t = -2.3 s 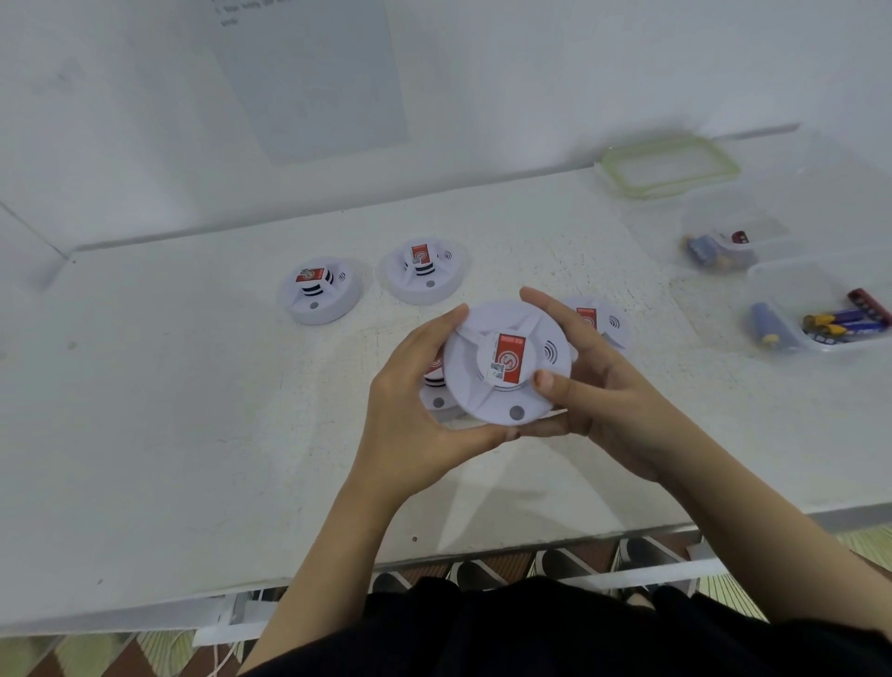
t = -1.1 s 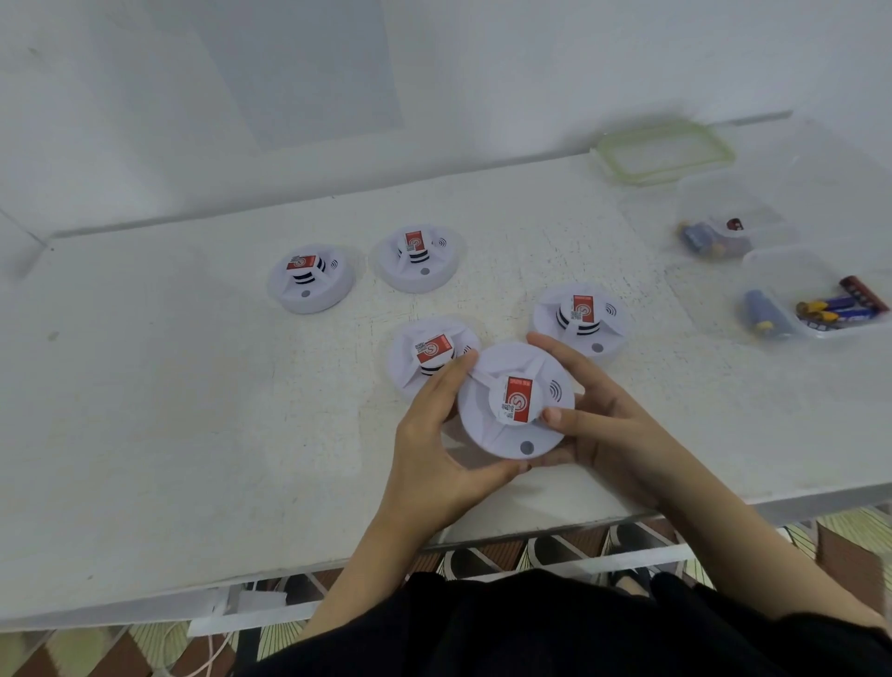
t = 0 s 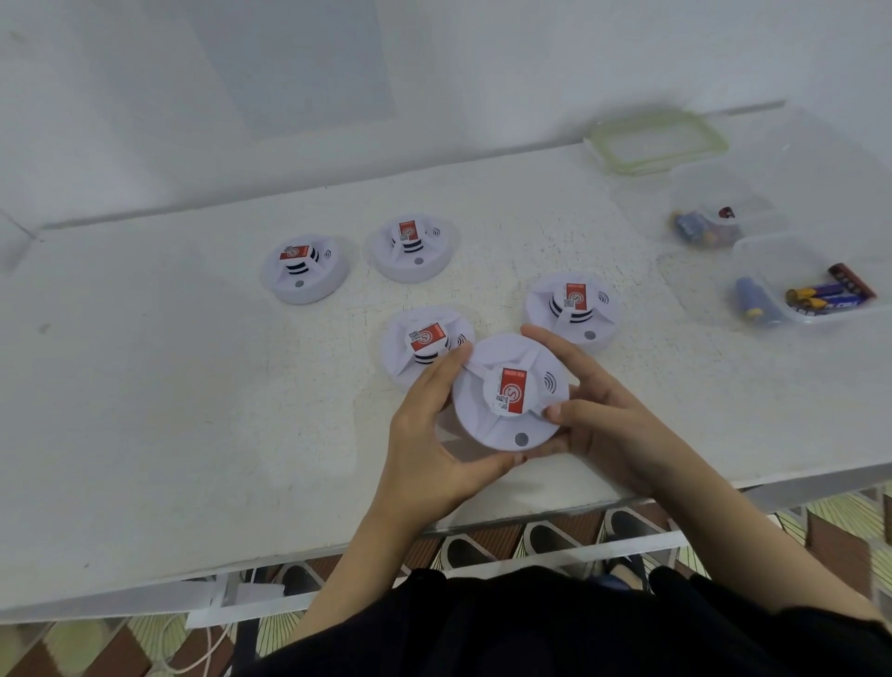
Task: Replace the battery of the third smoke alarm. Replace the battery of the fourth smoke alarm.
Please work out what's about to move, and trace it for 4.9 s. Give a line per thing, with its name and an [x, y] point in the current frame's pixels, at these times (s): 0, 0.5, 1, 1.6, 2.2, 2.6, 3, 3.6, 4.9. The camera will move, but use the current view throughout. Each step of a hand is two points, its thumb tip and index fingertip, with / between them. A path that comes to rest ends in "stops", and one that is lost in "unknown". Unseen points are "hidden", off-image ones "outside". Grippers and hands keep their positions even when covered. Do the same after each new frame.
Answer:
white round smoke alarm: [511, 391] [510, 392] [510, 390] [510, 378] [517, 215] stops
white round smoke alarm: [411, 246] [411, 246] [411, 246] [411, 246] [411, 246] [411, 246] [409, 241] [406, 219] [488, 266]
white plastic mounting plate: hidden hidden hidden hidden hidden hidden hidden [394, 218] [487, 257]
left hand: [523, 438]/[463, 343] [523, 441]/[465, 342] [523, 437]/[464, 343] [525, 426]/[465, 334] [524, 262]/[489, 183] [513, 257]/[484, 201] [368, 293]/[364, 275] [365, 341]/[366, 321] [468, 310]/[420, 216]
right hand: [543, 417]/[521, 336] [549, 419]/[521, 336] [547, 417]/[520, 335] [550, 414]/[519, 324] [539, 255]/[534, 193] [534, 254]/[517, 226] [435, 244]/[420, 207] [414, 188]/[386, 204] [512, 269]/[498, 202]

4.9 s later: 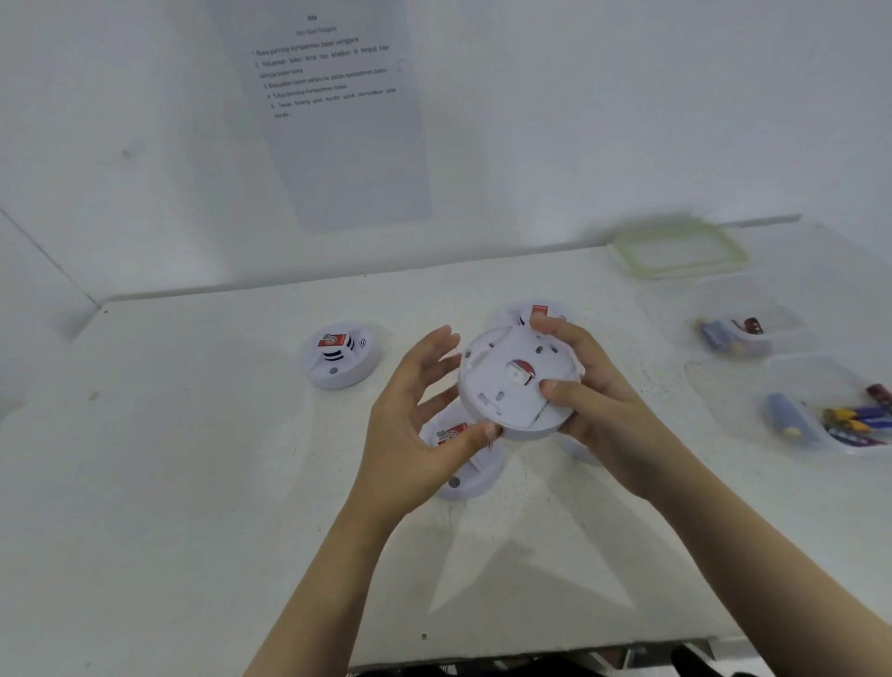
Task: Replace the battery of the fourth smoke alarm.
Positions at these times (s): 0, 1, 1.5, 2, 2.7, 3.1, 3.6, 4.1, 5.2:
white round smoke alarm: [520, 381] [669, 381] [682, 387] [657, 375] [649, 395] [643, 399] [643, 385] [656, 394] [627, 391]
white plastic mounting plate: [520, 374] [661, 379] [673, 382] [649, 371] [644, 391] [640, 396] [639, 379] [652, 389] [621, 388]
left hand: [500, 426]/[458, 333] [681, 446]/[639, 329] [689, 453]/[657, 337] [689, 431]/[609, 319] [664, 450]/[617, 338] [656, 456]/[615, 340] [654, 449]/[602, 336] [664, 462]/[625, 341] [671, 446]/[595, 331]
right hand: [544, 387]/[531, 321] [675, 429]/[653, 345] [695, 434]/[651, 345] [664, 419]/[667, 332] [680, 440]/[645, 350] [673, 444]/[636, 351] [650, 426]/[614, 333] [675, 437]/[622, 349] [655, 435]/[602, 345]

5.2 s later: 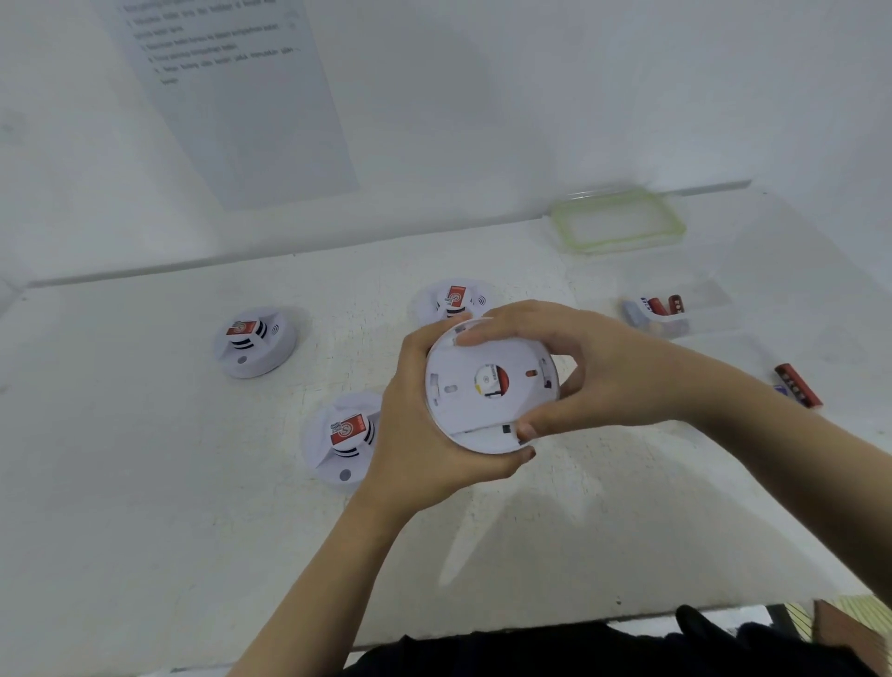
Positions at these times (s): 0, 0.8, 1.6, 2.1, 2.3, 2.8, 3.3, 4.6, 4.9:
white round smoke alarm: [492, 385] [500, 407] [498, 388] [462, 360] [463, 352] [575, 345] [673, 342] [742, 332] [717, 322]
white plastic mounting plate: [492, 381] [504, 403] [500, 386] [557, 444] [574, 488] [566, 495] stops
red AA battery: hidden hidden hidden [494, 355] [493, 346] [607, 341] [706, 333] [793, 318] [800, 315]
red AA battery: hidden hidden hidden [479, 358] [478, 348] [591, 343] [692, 338] [764, 327] [736, 318]
left hand: [529, 443]/[465, 322] [529, 472]/[484, 339] [530, 454]/[488, 318] [503, 419]/[451, 309] [501, 409]/[449, 303] [611, 407]/[556, 290] [709, 399]/[662, 281] [777, 380]/[735, 276] [743, 374]/[701, 271]
right hand: [512, 432]/[461, 339] [497, 457]/[438, 371] [522, 425]/[469, 339] [573, 490]/[545, 417] [583, 525]/[565, 467] [629, 367]/[619, 285] [700, 343]/[689, 309] [765, 328]/[806, 296] [796, 310]/[817, 291]

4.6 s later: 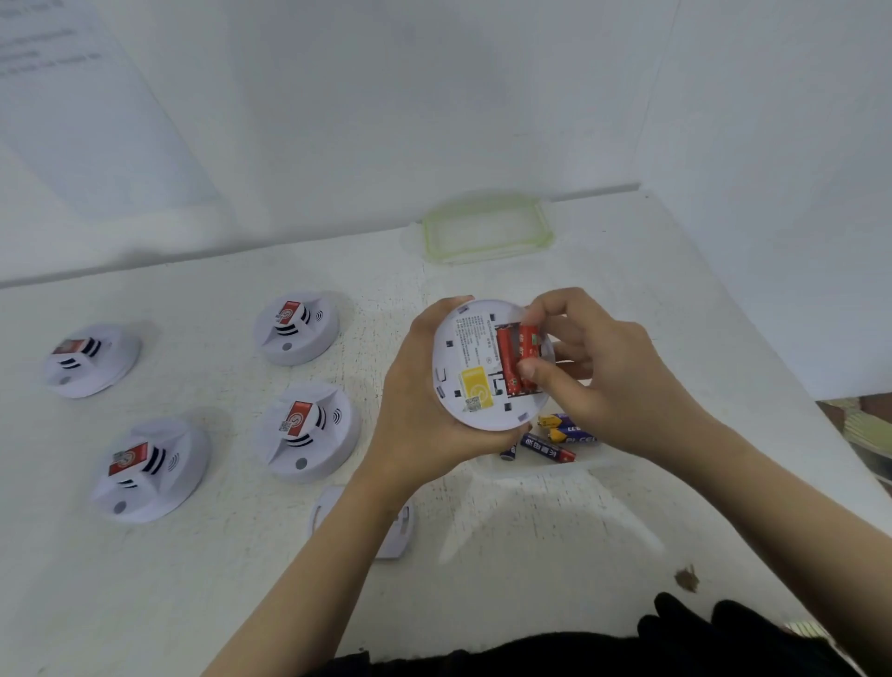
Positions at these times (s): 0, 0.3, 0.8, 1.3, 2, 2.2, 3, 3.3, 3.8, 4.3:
white round smoke alarm: [491, 364] [482, 351] [488, 357] [510, 373] [480, 354] [459, 344] [433, 316] [439, 315] [446, 320] [451, 331]
red AA battery: [530, 352] [541, 348] [568, 395] stops
red AA battery: [510, 360] [498, 348] [504, 354] [525, 372] [509, 367] [527, 355] [595, 450] stops
red AA battery: hidden hidden hidden hidden hidden hidden hidden [513, 319] [493, 290] [475, 310]
left hand: [534, 415]/[475, 305] [515, 406]/[458, 297] [521, 413]/[471, 298] [539, 434]/[504, 308] [510, 409]/[464, 300] [494, 402]/[441, 295] [479, 367]/[410, 270] [480, 364]/[415, 272] [489, 371]/[424, 271] [491, 385]/[428, 281]
right hand: [516, 361]/[527, 330] [542, 342]/[551, 324] [551, 383]/[541, 305] [536, 407]/[522, 320] [516, 394]/[493, 343] [548, 363]/[520, 339] [496, 319]/[518, 312] [499, 300]/[499, 290] [494, 273]/[476, 289] [473, 310]/[452, 278]

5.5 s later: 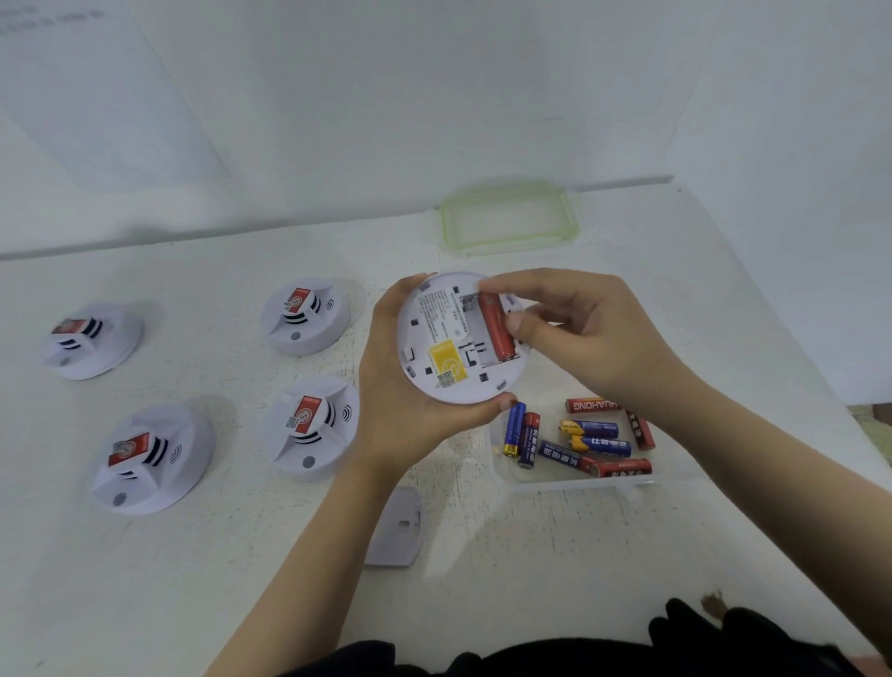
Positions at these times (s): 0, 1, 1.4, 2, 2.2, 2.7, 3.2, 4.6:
white round smoke alarm: [464, 338] [475, 337] [429, 327] [428, 328] [435, 330] [439, 336] [451, 365] [178, 587]
white plastic mounting plate: [393, 526] [393, 526] [393, 526] [393, 526] [393, 526] [393, 526] [393, 526] [362, 536]
red AA battery: [496, 327] [509, 330] [461, 315] [458, 317] [465, 318] [460, 332] [468, 361] [196, 577]
red AA battery: [519, 321] [519, 321] [519, 321] [507, 283] [486, 275] [476, 326] [486, 352] [209, 580]
left hand: [509, 392]/[435, 279] [511, 393]/[439, 276] [479, 377]/[398, 274] [477, 378]/[401, 280] [485, 383]/[409, 280] [499, 396]/[415, 281] [503, 432]/[418, 301] [220, 674]/[165, 507]
right hand: [507, 314]/[480, 275] [508, 294]/[488, 267] [515, 311]/[506, 297] [502, 284]/[509, 258] [492, 266]/[496, 245] [479, 348]/[466, 333] [475, 384]/[468, 277] [345, 595]/[362, 503]

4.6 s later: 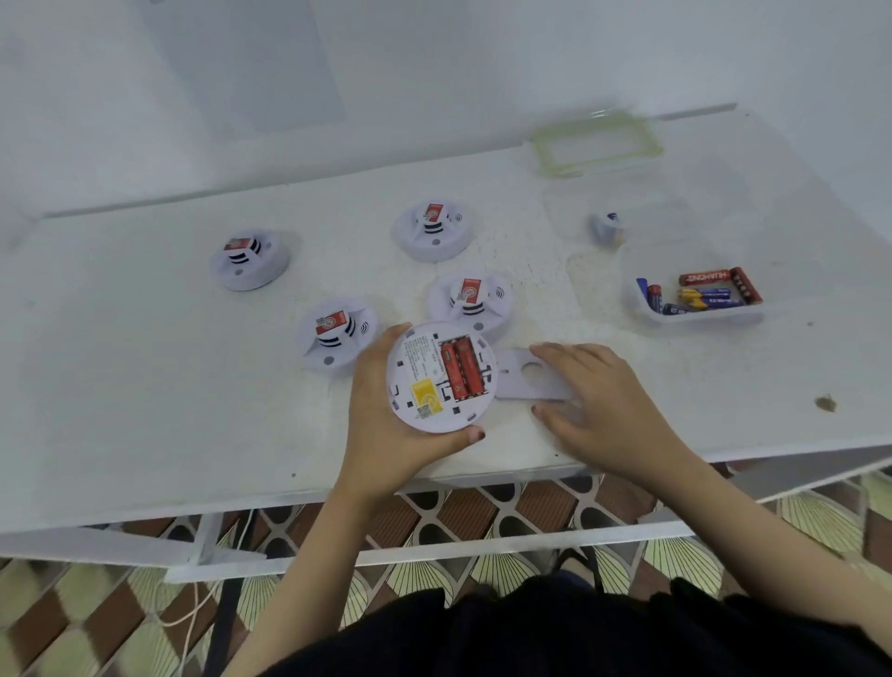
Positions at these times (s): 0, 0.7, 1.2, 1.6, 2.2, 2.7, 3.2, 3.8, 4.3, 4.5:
white round smoke alarm: [440, 377] [441, 410] [439, 414] stops
white plastic mounting plate: [534, 374] [506, 383] [437, 420] [434, 416] [434, 415] [438, 410] [435, 415] stops
red AA battery: [453, 370] [455, 410] hidden hidden hidden hidden hidden hidden hidden hidden
red AA battery: [470, 366] [469, 414] hidden hidden hidden hidden hidden hidden hidden hidden
left hand: [483, 430]/[419, 326] [468, 470]/[429, 360] [464, 474]/[423, 361] [465, 477]/[422, 368] [465, 477]/[421, 368] [464, 477]/[424, 367] [462, 475]/[422, 366] [463, 475]/[423, 362] [461, 473]/[419, 366] [456, 471]/[423, 372]
right hand: [535, 407]/[530, 350] [507, 415]/[514, 352] [452, 446]/[435, 377] [446, 447]/[437, 374] [450, 445]/[435, 373] [453, 442]/[435, 366] [446, 442]/[417, 362] [426, 446]/[412, 375] [417, 451]/[425, 383] [414, 448]/[434, 382]

